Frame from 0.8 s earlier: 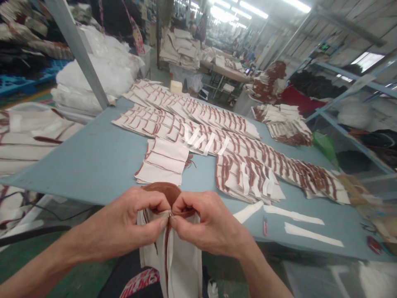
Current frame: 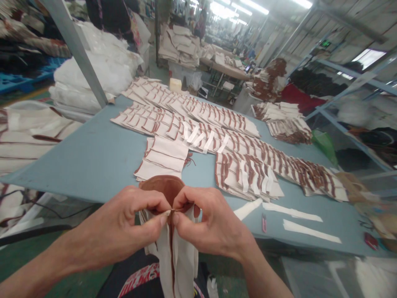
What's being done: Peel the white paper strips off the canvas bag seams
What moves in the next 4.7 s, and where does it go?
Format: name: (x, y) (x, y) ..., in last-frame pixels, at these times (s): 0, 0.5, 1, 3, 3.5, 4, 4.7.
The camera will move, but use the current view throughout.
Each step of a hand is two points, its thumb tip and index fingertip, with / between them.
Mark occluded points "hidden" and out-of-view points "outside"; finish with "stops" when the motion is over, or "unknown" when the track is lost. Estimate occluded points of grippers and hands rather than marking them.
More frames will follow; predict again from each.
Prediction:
cream canvas bag with brown lining: (171, 238) (167, 238) (170, 237) (166, 238) (164, 242) (155, 255) (174, 242)
left hand: (162, 214)/(161, 233) (164, 219)/(158, 238) (169, 217)/(154, 235) (144, 218)/(167, 226) unknown
right hand: (175, 216)/(178, 221) (169, 219)/(178, 222) (175, 219)/(175, 222) (165, 226)/(173, 229) (171, 231)/(172, 235) (175, 232)/(171, 242) (183, 211)/(185, 231)

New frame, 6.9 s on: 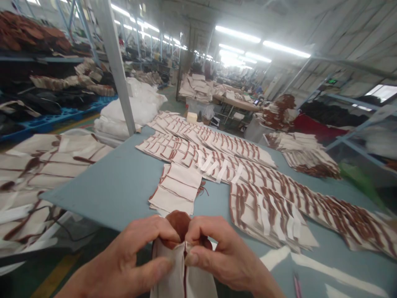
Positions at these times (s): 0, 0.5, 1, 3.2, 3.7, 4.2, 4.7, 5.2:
cream canvas bag with brown lining: (181, 265) (172, 273) (148, 286) (156, 268) (130, 241) (134, 261) (162, 267) (187, 274)
left hand: (163, 254)/(171, 254) (168, 258)/(165, 273) (146, 279)/outside (161, 266)/(153, 285) (141, 281)/(151, 273) (135, 277)/(139, 284) (152, 255)/(150, 270) (187, 265)/(180, 276)
right hand: (179, 267)/(194, 261) (171, 252)/(190, 263) (150, 269)/(169, 273) (168, 261)/(171, 270) unknown

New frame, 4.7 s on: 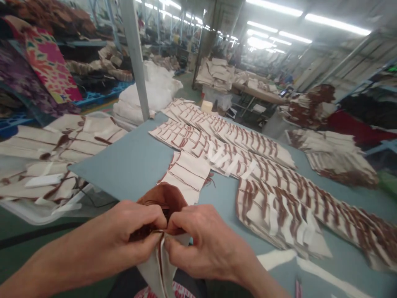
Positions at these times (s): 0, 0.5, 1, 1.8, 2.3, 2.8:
cream canvas bag with brown lining: (161, 244) (184, 256) (197, 270) (194, 263) (190, 263) (191, 247)
left hand: (153, 232)/(150, 245) (184, 249)/(177, 257) (194, 265)/(203, 265) (183, 235)/(208, 245) (184, 217)/(208, 233) (199, 192)/(193, 212)
right hand: (169, 245)/(175, 247) (191, 256)/(201, 260) (204, 271)/(217, 279) (199, 245)/(216, 262) (205, 223)/(215, 241) (196, 212)/(219, 221)

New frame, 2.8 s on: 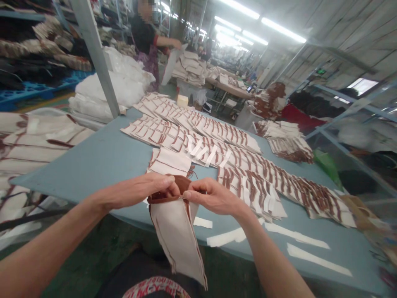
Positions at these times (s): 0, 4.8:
right hand: (177, 198)/(200, 203) (128, 123)/(144, 145)

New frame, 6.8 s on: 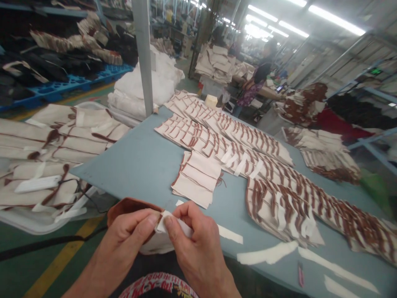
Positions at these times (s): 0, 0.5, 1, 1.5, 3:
cream canvas bag with brown lining: (146, 228) (145, 226) (131, 227) (153, 265) (151, 253)
white paper strip: (174, 224) (175, 228) (165, 229) (172, 273) (153, 286)
left hand: (160, 214)/(156, 241) (161, 225)/(164, 233) (153, 234)/(163, 236) (150, 239)/(152, 255) (138, 257)/(163, 252)
right hand: (166, 217)/(170, 228) (166, 219)/(167, 226) (160, 227)/(167, 236) (152, 230)/(161, 249) (154, 255)/(164, 252)

